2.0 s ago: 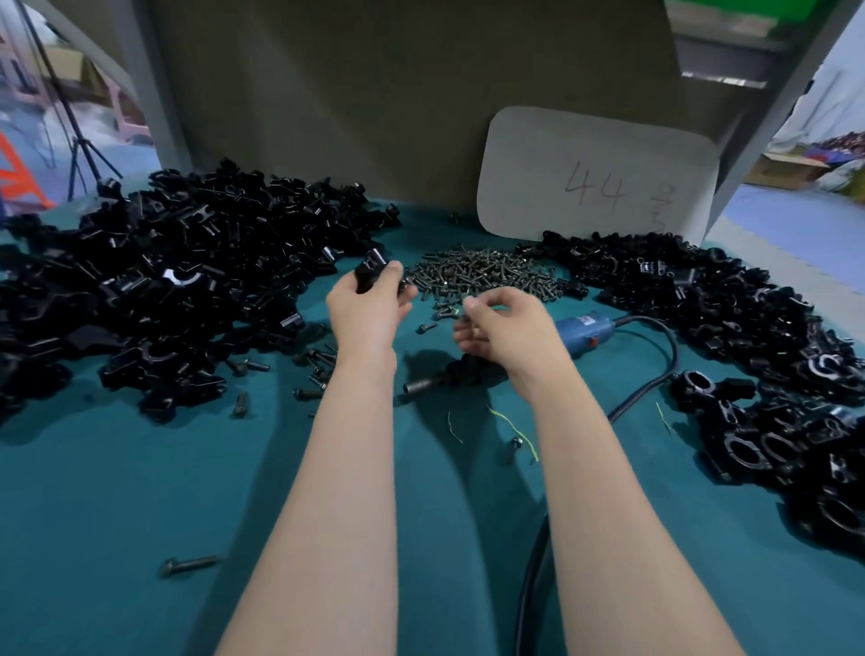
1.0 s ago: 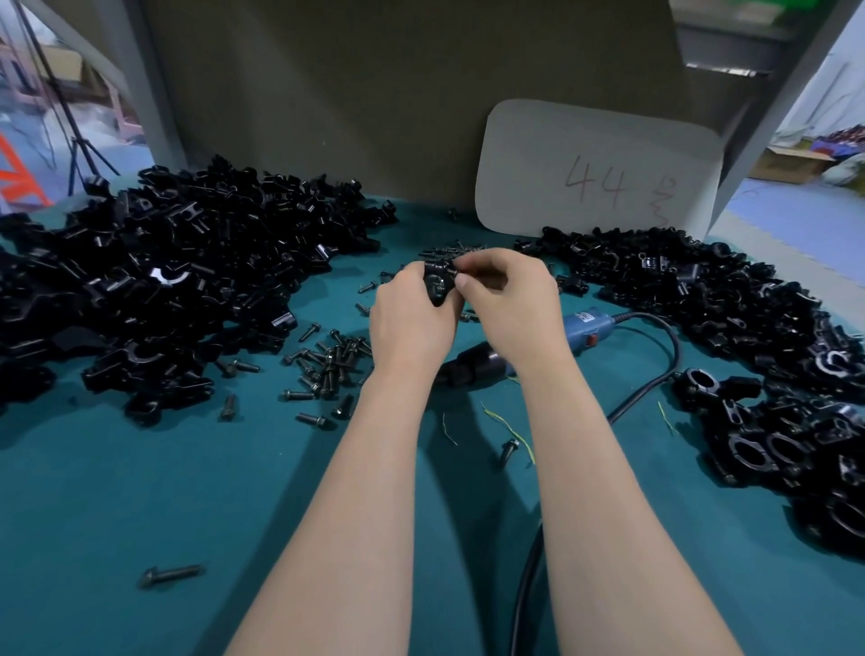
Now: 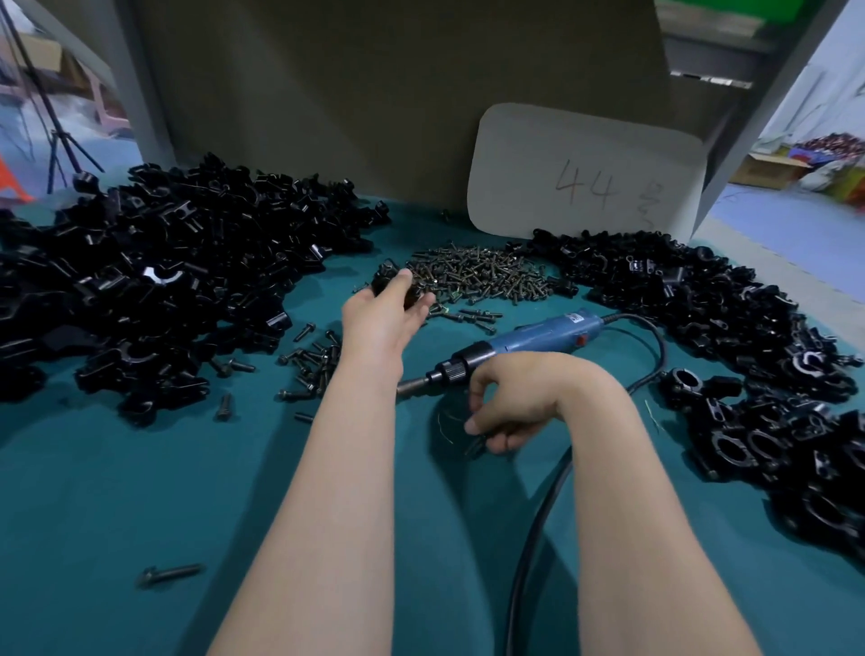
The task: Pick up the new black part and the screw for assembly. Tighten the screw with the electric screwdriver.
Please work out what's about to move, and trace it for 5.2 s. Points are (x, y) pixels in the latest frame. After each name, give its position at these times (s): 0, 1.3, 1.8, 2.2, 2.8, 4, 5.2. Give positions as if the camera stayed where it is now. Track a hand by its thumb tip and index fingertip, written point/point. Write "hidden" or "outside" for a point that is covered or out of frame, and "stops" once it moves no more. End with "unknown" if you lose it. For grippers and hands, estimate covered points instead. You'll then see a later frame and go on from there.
blue electric screwdriver: (520, 346) (520, 346) (512, 348) (553, 289) (595, 314) (590, 312) (578, 307)
black ring clamp: (389, 281) (384, 284) (424, 307) (423, 304) (415, 308) (416, 311) (406, 310)
dark metal screw: (477, 445) (438, 330) hidden hidden hidden hidden hidden
left hand: (410, 274)/(402, 285) (400, 279)/(387, 286) (429, 289)/(426, 298) (435, 296)/(432, 302) (430, 303)/(405, 300) (427, 308)/(407, 316) (416, 307)/(400, 315)
right hand: (469, 429)/(476, 422) (442, 314)/(434, 307) (490, 325)/(557, 304) (559, 280)/(567, 280) (667, 280)/(625, 289) (635, 282)/(606, 298) (641, 276)/(607, 283)

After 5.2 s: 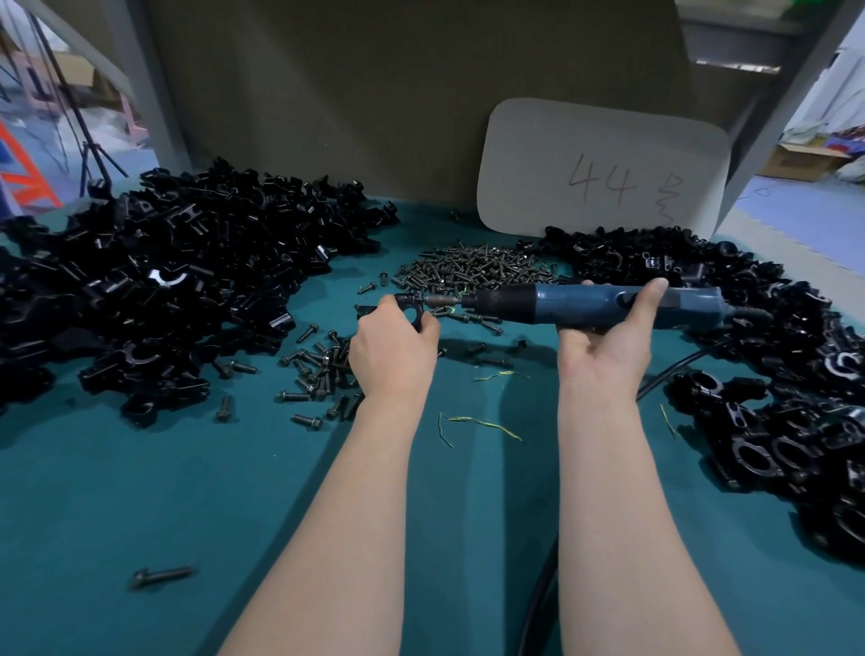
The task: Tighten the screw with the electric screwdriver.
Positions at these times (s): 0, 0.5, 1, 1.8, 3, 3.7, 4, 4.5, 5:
blue electric screwdriver: (584, 306) (598, 286) (597, 279) (598, 281) (599, 275) (594, 274) (593, 272) (604, 230) (599, 229)
black ring clamp: (409, 310) (413, 311) (409, 316) (412, 315) (416, 328) (390, 298) stops
left hand: (419, 306)/(404, 316) (424, 311)/(408, 325) (423, 317)/(405, 333) (424, 317)/(408, 333) (431, 330)/(403, 347) (397, 288)/(401, 296) stops
right hand: (653, 272)/(618, 281) (666, 256)/(632, 251) (657, 250)/(620, 246) (651, 254)/(619, 250) (647, 252)/(612, 241) (644, 233)/(620, 233) (636, 235)/(615, 237) (610, 205)/(614, 195) (596, 203)/(606, 194)

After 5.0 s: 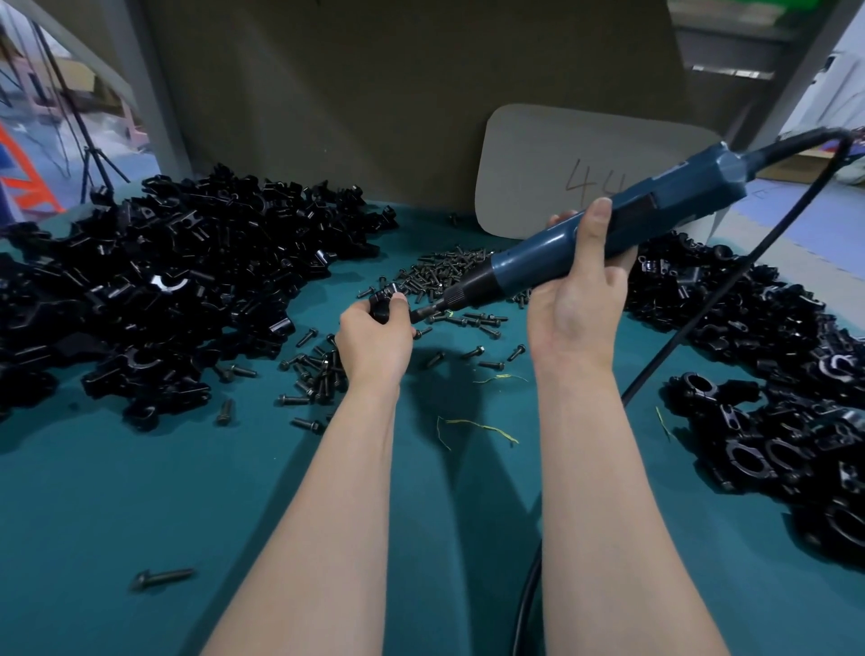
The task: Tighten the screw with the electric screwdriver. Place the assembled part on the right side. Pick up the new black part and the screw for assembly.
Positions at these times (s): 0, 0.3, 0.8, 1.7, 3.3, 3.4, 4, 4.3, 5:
blue electric screwdriver: (592, 235) (586, 224) (573, 220) (632, 245) (551, 349) stops
black ring clamp: (383, 303) (380, 305) (378, 306) (403, 313) hidden hidden hidden hidden hidden
black clamp half with mount: hidden hidden hidden hidden hidden hidden hidden (248, 271) (572, 277)
left hand: (395, 291)/(399, 302) (392, 289)/(397, 305) (389, 292)/(399, 308) (422, 312)/(414, 307) unknown
right hand: (589, 209)/(600, 200) (578, 199)/(593, 189) (560, 195)/(583, 181) (652, 186)/(627, 183) (780, 350)/(774, 325) (739, 321)/(744, 294) (277, 318)/(263, 304) (297, 321)/(290, 321) (634, 302)/(653, 281)

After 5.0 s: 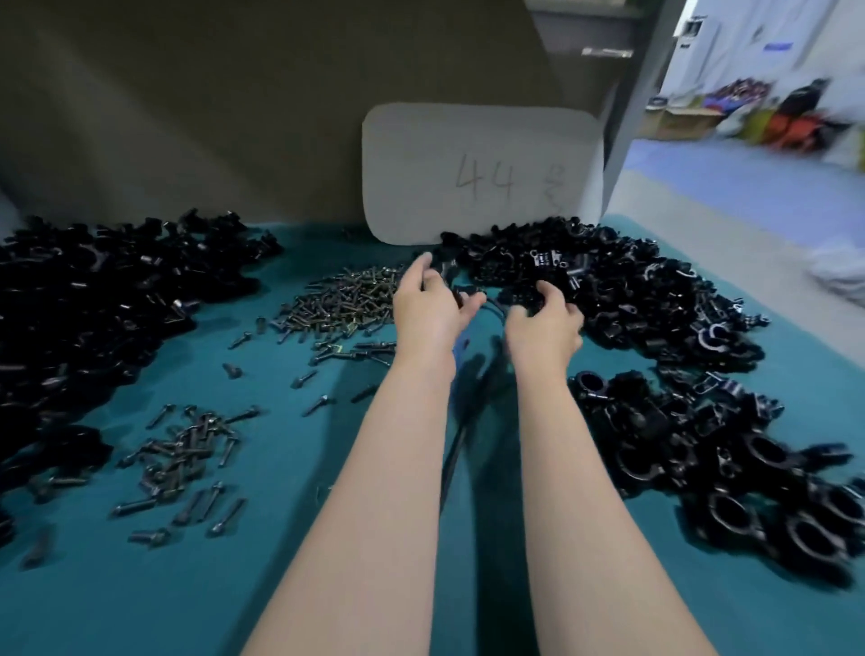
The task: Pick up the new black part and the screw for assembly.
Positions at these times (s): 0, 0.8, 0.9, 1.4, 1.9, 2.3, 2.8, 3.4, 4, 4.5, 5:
black clamp half with mount: (457, 293) (463, 285) (453, 283) (466, 287) (416, 294) (296, 360) (323, 354) (318, 352) (322, 352) (317, 356) (281, 352)
black clamp half: hidden hidden hidden (559, 308) (476, 286) (323, 356) (338, 343) (330, 347) (333, 344) (329, 342) (299, 364)
left hand: (434, 272)/(433, 252) (443, 261)/(471, 271) (433, 264)/(459, 268) (467, 285)/(471, 276) (408, 277)/(419, 276) (264, 344)/(262, 350) (345, 362)/(330, 330) (341, 352)/(322, 325) (338, 351)/(316, 320) (337, 350)/(317, 325) (291, 345)/(287, 344)
right hand: (525, 308)/(542, 282) (527, 316)/(537, 314) (532, 319)/(540, 320) (529, 317)/(534, 314) (485, 283)/(492, 274) (333, 339)/(327, 321) (351, 332)/(344, 317) (338, 336)/(327, 318) (340, 337)/(331, 316) (342, 340)/(332, 321) (360, 390)/(363, 360)

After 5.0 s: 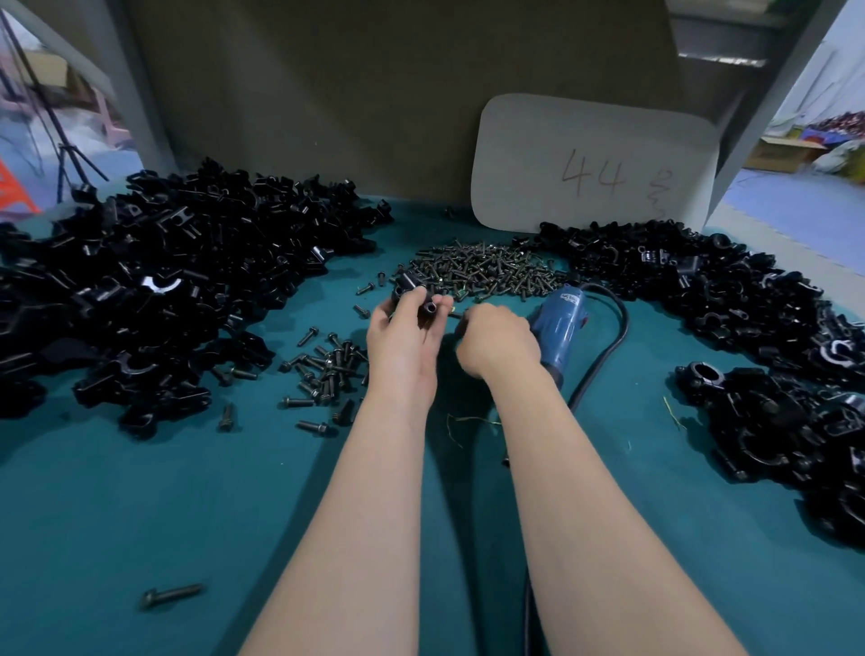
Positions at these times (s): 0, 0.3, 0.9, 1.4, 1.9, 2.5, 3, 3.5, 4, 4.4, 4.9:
black clamp half with mount: (414, 298) (418, 299) (418, 309) (435, 311) (430, 313) (388, 294) (409, 296) (421, 298) (424, 296) (418, 300) (412, 296)
black clamp half: (427, 311) (436, 311) (433, 307) (447, 309) (441, 307) (414, 301) (423, 302) (435, 306) (439, 301) (432, 308) (437, 309)
dark metal screw: hidden hidden hidden hidden hidden (443, 310) (479, 292) (455, 288) (455, 306) (451, 308) (448, 304)
left hand: (424, 292)/(419, 292) (432, 291)/(426, 291) (445, 296)/(418, 286) (454, 299)/(418, 280) (446, 296)/(429, 304) (406, 283)/(402, 289) (415, 283)/(418, 289) (427, 284)/(431, 288) (428, 286)/(434, 302) (425, 291)/(432, 303) (436, 290)/(425, 292)
right hand: (471, 347)/(471, 322) (488, 350)/(482, 340) (458, 295)/(457, 290) (458, 292)/(457, 288) (443, 279)/(451, 292) (454, 309)/(442, 304) (464, 291)/(459, 291) (469, 287)/(457, 286) (442, 307)/(440, 291) (455, 299)/(451, 295) (451, 302)/(447, 301)

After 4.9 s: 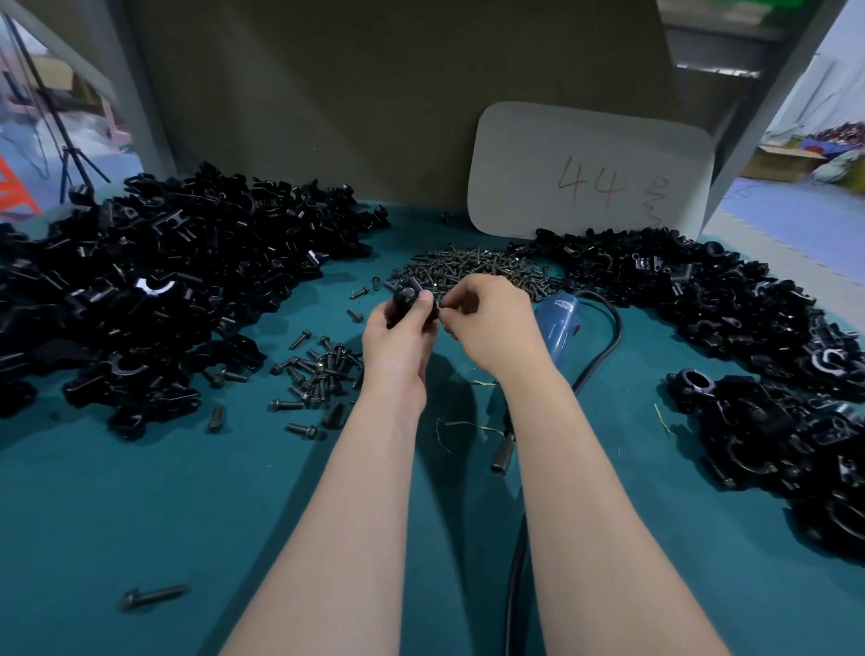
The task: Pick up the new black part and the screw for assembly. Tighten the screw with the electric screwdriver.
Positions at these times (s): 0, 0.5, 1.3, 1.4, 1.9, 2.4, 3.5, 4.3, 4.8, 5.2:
blue electric screwdriver: (554, 338) (554, 338) (554, 338) (554, 338) (554, 338) (554, 338) (562, 311) (595, 309) stops
black clamp half with mount: (404, 300) (394, 303) (389, 310) (390, 310) (401, 310) (415, 311) hidden hidden hidden hidden
black clamp half: (430, 314) (407, 300) (401, 305) (402, 306) (414, 308) (427, 309) hidden hidden hidden hidden
dark metal screw: (439, 308) (433, 298) (427, 310) (429, 311) (428, 292) (434, 294) hidden hidden hidden hidden
left hand: (428, 295)/(418, 296) (422, 290)/(402, 290) (416, 296)/(401, 299) (417, 298)/(402, 299) (420, 293)/(393, 288) (438, 297)/(407, 284) (441, 289)/(441, 291) (435, 310)/(429, 325) (431, 319)/(419, 333) (429, 322)/(415, 336)
right hand: (443, 307)/(439, 305) (434, 296)/(436, 311) (427, 314)/(431, 314) (424, 315)/(432, 316) (425, 291)/(430, 274) (440, 285)/(441, 289) (552, 284)/(563, 288) (639, 259)/(614, 279) (648, 263)/(623, 284) (636, 260)/(620, 280)

